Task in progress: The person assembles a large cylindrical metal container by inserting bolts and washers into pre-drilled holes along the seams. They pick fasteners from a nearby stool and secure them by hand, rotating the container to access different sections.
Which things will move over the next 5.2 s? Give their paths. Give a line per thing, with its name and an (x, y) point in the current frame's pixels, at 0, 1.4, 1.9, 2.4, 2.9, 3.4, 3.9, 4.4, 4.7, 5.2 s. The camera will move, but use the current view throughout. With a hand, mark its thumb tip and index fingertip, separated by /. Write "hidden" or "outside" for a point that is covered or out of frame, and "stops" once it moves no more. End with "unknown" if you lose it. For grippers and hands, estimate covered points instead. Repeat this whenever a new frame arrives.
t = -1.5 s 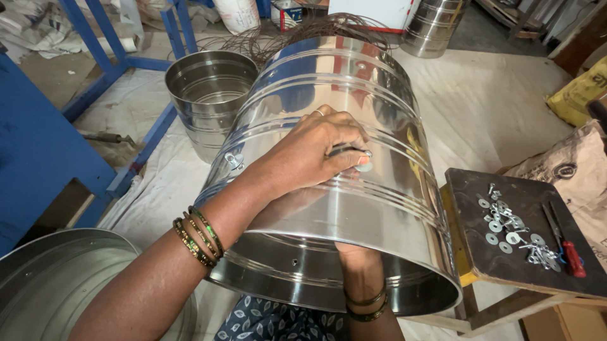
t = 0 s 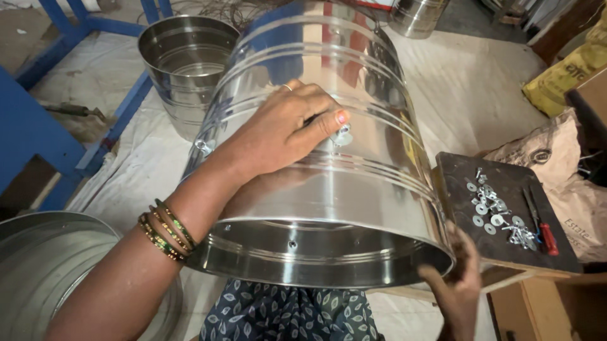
large steel drum: (318, 152) (306, 177) (329, 154) (336, 152) (351, 150) (357, 143) (349, 144) (336, 152) (313, 161) (299, 167)
eye bolt with washer: hidden hidden hidden hidden hidden hidden (509, 215) (522, 174) (487, 144) (362, 136)
left hand: (343, 119)/(335, 124) (210, 126)/(234, 121) (361, 170)/(355, 150) (307, 167)/(322, 146) (305, 194)/(320, 156) (306, 192)/(318, 157) (305, 181)/(315, 154) (326, 174)/(332, 156) (328, 168)/(334, 150) (323, 173)/(338, 133)
right hand: (425, 265)/(454, 232) (446, 256)/(438, 221) (438, 266)/(442, 227) (556, 225)/(560, 218) (521, 239)/(524, 233) (493, 222)/(494, 212) (505, 220)/(515, 216) (534, 177)/(533, 178) (492, 157)/(495, 128) (368, 148)/(364, 123)

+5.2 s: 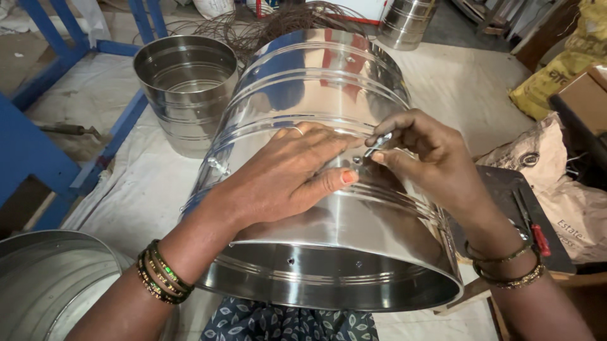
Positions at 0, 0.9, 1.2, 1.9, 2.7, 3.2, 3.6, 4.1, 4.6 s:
eye bolt with washer: (377, 144) (360, 156) (360, 160) (359, 173) (364, 169) (368, 167) (360, 161) stops
left hand: (350, 179)/(356, 141) (346, 178)/(345, 135) (350, 183)/(346, 135) (342, 188)/(347, 138) (327, 199)/(352, 134) (321, 198)/(349, 135) (309, 197)/(340, 138) (318, 196)/(348, 161) (314, 195)/(346, 155)
right hand: (384, 155)/(379, 132) (385, 150)/(368, 141) (378, 149)/(369, 148) (378, 162)/(372, 159) (382, 160)/(375, 159) (385, 163)/(384, 166) (388, 174)/(372, 146) (382, 164)/(370, 146) (372, 158)/(355, 143)

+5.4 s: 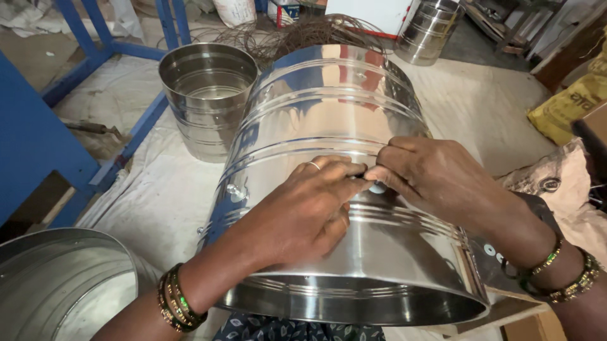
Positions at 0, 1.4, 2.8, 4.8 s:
large steel drum: (341, 185) (344, 180) (333, 185) (335, 222)
left hand: (334, 217)/(366, 177) (340, 220)/(365, 152) (338, 193)/(334, 174) unknown
right hand: (377, 179)/(387, 171) (400, 185)/(396, 182) (330, 136)/(333, 81) (370, 198)/(364, 191)

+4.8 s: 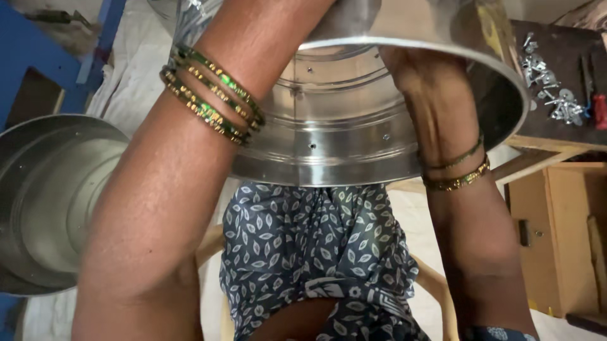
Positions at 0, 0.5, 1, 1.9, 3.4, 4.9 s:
large steel drum: (351, 66) (357, 66) (355, 32) outside outside outside
right hand: (398, 23)/(388, 19) (401, 5)/(395, 0) (369, 24)/(369, 20) (361, 54)/(356, 47) (359, 54)/(358, 40) (349, 44)/(351, 24)

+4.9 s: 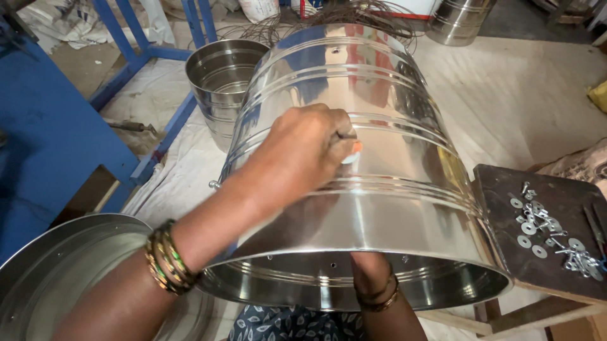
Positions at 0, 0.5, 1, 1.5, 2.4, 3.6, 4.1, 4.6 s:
large steel drum: (351, 170) (354, 169) (346, 172) (356, 178) (346, 177) (377, 161) (374, 164) (354, 176)
eye bolt with washer: (349, 152) (353, 154) (338, 155) (364, 161) (344, 149) (331, 160) (334, 162) (344, 162)
left hand: (339, 149)/(344, 145) (348, 156)/(342, 145) (345, 145)/(344, 140) (360, 156)/(353, 140) (340, 146)/(339, 135) (333, 169)/(335, 153) (331, 155)/(335, 151) (344, 144)/(345, 146)
right hand: (338, 194)/(341, 178) (340, 193)/(344, 175) (352, 195)/(358, 176) (340, 190)/(347, 169) (356, 201)/(365, 179) (554, 227)/(559, 223) (509, 217)/(511, 217) outside/(603, 217)

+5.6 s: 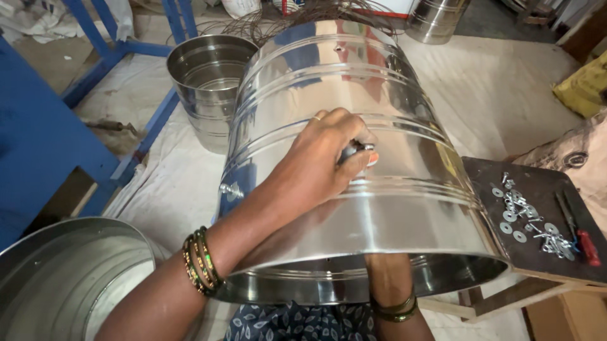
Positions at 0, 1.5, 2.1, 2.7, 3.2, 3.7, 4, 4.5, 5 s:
left hand: (372, 159)/(366, 147) (370, 168)/(363, 154) (369, 169)/(364, 155) (364, 167)/(359, 155) (368, 166)/(363, 155) (365, 167)/(359, 157) stops
right hand: (344, 222)/(346, 209) (340, 216)/(341, 204) (341, 215)/(341, 202) (347, 216)/(348, 202) (356, 218)/(357, 203) (352, 216)/(353, 201) (350, 214)/(350, 199) (347, 213)/(347, 197) (345, 211)/(345, 195)

